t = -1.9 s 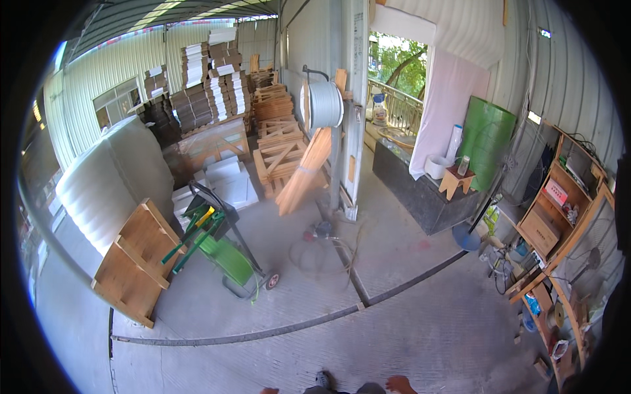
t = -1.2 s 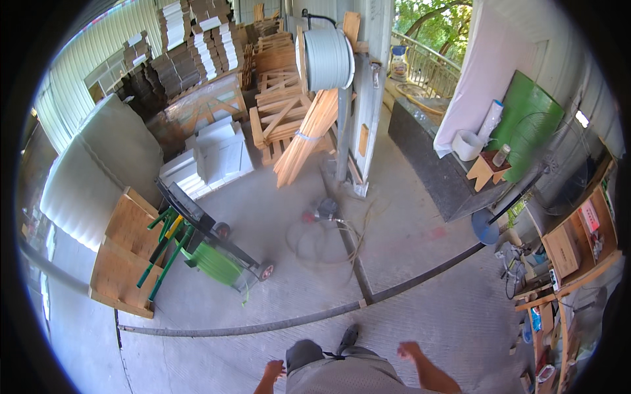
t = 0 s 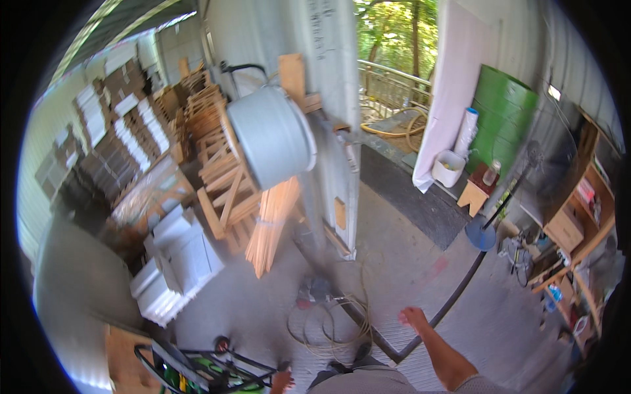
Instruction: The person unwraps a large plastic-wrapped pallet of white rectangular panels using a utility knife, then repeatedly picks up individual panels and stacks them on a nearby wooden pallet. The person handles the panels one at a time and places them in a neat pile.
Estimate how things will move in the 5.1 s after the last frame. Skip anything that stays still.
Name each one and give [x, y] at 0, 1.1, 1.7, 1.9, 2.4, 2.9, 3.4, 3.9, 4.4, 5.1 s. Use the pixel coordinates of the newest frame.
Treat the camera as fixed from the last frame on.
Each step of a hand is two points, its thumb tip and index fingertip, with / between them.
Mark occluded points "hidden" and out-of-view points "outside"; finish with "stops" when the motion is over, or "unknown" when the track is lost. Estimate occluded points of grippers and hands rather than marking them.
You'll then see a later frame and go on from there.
lengths of white plastic strap: hidden hidden hidden hidden [248, 121] [248, 152] [309, 244] [309, 259] [305, 287] [345, 275]
left hand: [291, 373]/[292, 377] [209, 169]/[216, 172] [259, 93]/[272, 87] [263, 92]/[268, 91] [249, 97]/[242, 99] [261, 122]/[245, 134] [359, 291]/[356, 290] [350, 319]/[352, 319] [317, 297]/[330, 303] [377, 353]/[376, 351]
right hand: [403, 311]/[400, 314] [354, 67]/[371, 65] [356, 69]/[374, 68] [354, 68]/[371, 66] [352, 66]/[370, 65] [350, 67]/[367, 64] [342, 116]/[355, 108] [324, 277]/[317, 281] [345, 351]/[344, 348] [374, 302]/[362, 311]

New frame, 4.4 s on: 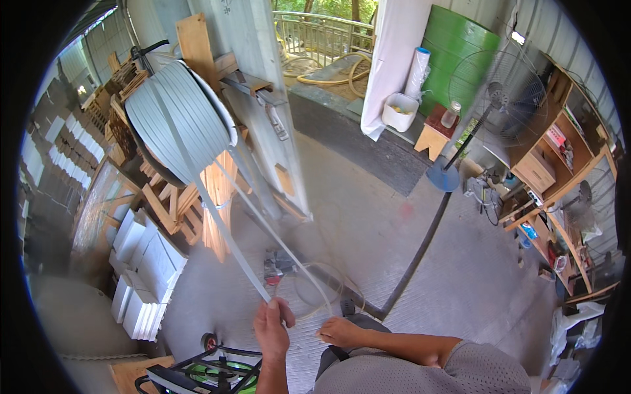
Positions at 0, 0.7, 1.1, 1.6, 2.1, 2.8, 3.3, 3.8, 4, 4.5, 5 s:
lengths of white plastic strap: [258, 286] [298, 263] [350, 276] [339, 315] [381, 307] [362, 332] [356, 346] [379, 349] [384, 347] [378, 354] [359, 361]
left hand: [269, 303]/[287, 305] [355, 338]/[354, 336] [360, 321]/[370, 315] [355, 313]/[366, 303] [395, 324]/[402, 321] [387, 378]/[387, 372] outside/[384, 393] outside outside/[408, 391] outside outside
right hand: [322, 339]/[320, 335] [337, 292]/[326, 303] [391, 314]/[391, 327] [402, 325]/[400, 331] [381, 296]/[375, 310] [338, 292]/[328, 298] [319, 276]/[318, 280] [327, 273]/[327, 276] [333, 273]/[331, 275] [334, 268]/[333, 272] [327, 281]/[325, 286]

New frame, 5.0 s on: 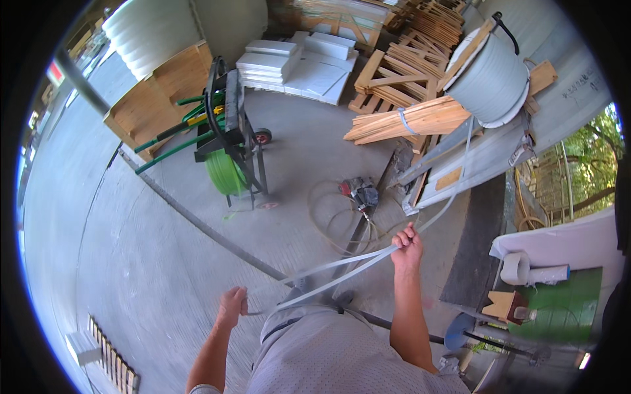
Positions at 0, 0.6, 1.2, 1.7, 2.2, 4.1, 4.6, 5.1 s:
lengths of white plastic strap: [335, 276] [351, 273] [407, 212] [416, 220] [405, 231] [315, 282] [383, 257] [385, 247]
thin dark cutting blade: hidden hidden hidden hidden hidden hidden [383, 243] [419, 248]
left hand: [243, 290]/[244, 300] [375, 229]/[378, 240] [403, 222]/[404, 231] [410, 235]/[408, 244] [398, 241]/[397, 252] [385, 238]/[389, 240] [389, 244]/[391, 252] [387, 249]/[389, 260]
right hand: [413, 226]/[411, 225] [371, 243]/[358, 254] [450, 221]/[441, 224] [527, 122]/[529, 125] [517, 120]/[515, 121] [505, 166]/[506, 168] [403, 241]/[403, 250] [423, 252]/[423, 256]

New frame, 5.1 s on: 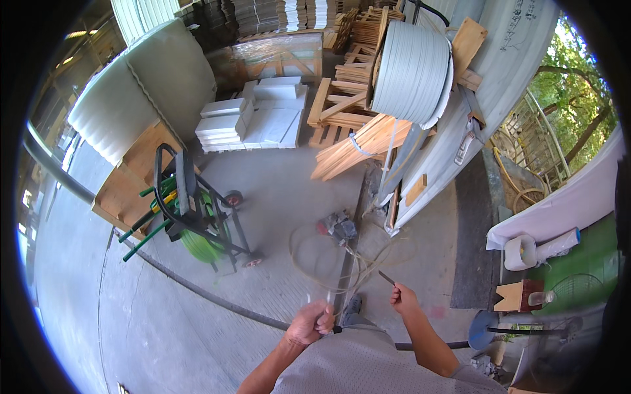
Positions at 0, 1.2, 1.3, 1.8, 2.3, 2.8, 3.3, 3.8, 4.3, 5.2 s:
large spool of white strapping: [411, 74] [411, 74] [411, 74] [411, 74] [411, 74] [430, 92] [435, 104] [421, 87] [419, 48] [410, 74]
lengths of white plastic strap: [320, 300] [317, 225] [315, 217] [352, 210] [354, 197] [356, 185] [357, 174] [352, 33] [354, 61] [341, 274]
thin dark cutting blade: [387, 279] [489, 69] [483, 69] [495, 77] [498, 81] [496, 79] [497, 80] hidden hidden [353, 258]
left hand: [323, 302]/[326, 312] [327, 224]/[332, 227] [325, 212]/[332, 217] [367, 175]/[370, 178] [397, 140]/[402, 143] [396, 138]/[400, 143] [384, 114]/[390, 118] [343, 18]/[351, 17] [340, 43]/[362, 56] [366, 317]/[369, 316]
right hand: [393, 282]/[394, 286] [505, 82]/[509, 82] [500, 79]/[502, 79] [505, 83]/[507, 81] [508, 86]/[507, 84] [506, 85]/[505, 82] [507, 84]/[505, 83] [505, 87]/[504, 83] [499, 82]/[501, 81] [366, 261]/[362, 262]

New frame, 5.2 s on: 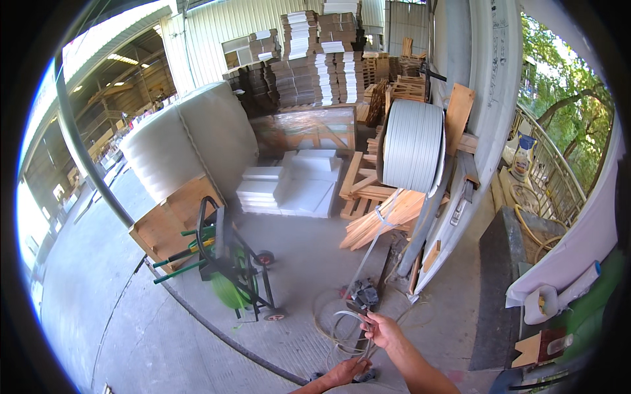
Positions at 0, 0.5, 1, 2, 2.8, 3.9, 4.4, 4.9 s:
lengths of white plastic strap: [347, 323] [305, 341] [292, 340] [290, 339] [337, 345] [338, 320] [351, 326] [364, 328]
thin dark cutting blade: [359, 310] [339, 357] [369, 365] [366, 363] [346, 324] [324, 354] [355, 373] [365, 387]
left hand: [365, 363]/[369, 364] [284, 321]/[294, 318] [238, 316]/[244, 312] [210, 312]/[225, 316] [253, 330]/[262, 326] [303, 332]/[322, 344] [347, 272]/[349, 280] [338, 242]/[343, 251]
right hand: [371, 313]/[368, 315] [353, 356]/[348, 356] [380, 364]/[376, 363] [375, 362]/[376, 360] [354, 334]/[349, 336] [341, 351]/[337, 353] [360, 375]/[357, 376] [381, 383]/[377, 385]

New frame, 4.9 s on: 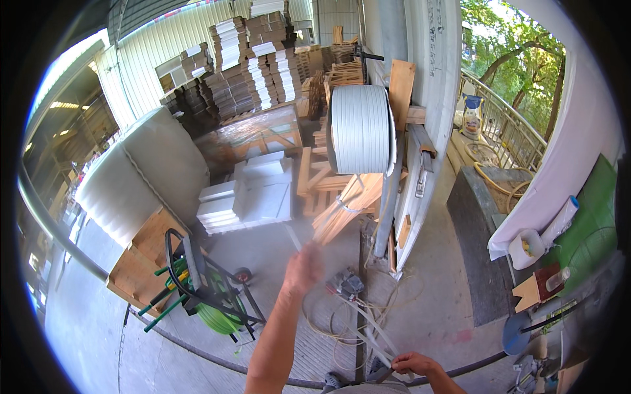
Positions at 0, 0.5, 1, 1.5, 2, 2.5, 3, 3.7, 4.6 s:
lengths of white plastic strap: [360, 320] [351, 332] [354, 324] [346, 331] [337, 326] [314, 343] [354, 340] [359, 356] outside
thin dark cutting blade: [382, 374] [366, 298] [332, 276] [386, 313] [411, 269] [428, 145] hidden hidden hidden
left hand: [309, 243]/[316, 251] [335, 286]/[340, 296] [333, 292]/[334, 303] [332, 310]/[335, 320] [326, 325]/[332, 331] [315, 350]/[317, 357] [314, 359]/[319, 367] [348, 359]/[354, 363] outside
right hand: [395, 366]/[392, 369] [382, 299]/[387, 305] [345, 275]/[347, 280] [395, 315]/[396, 319] [423, 272]/[421, 278] [434, 143]/[434, 141] [415, 138]/[415, 141] [351, 346]/[351, 344] outside

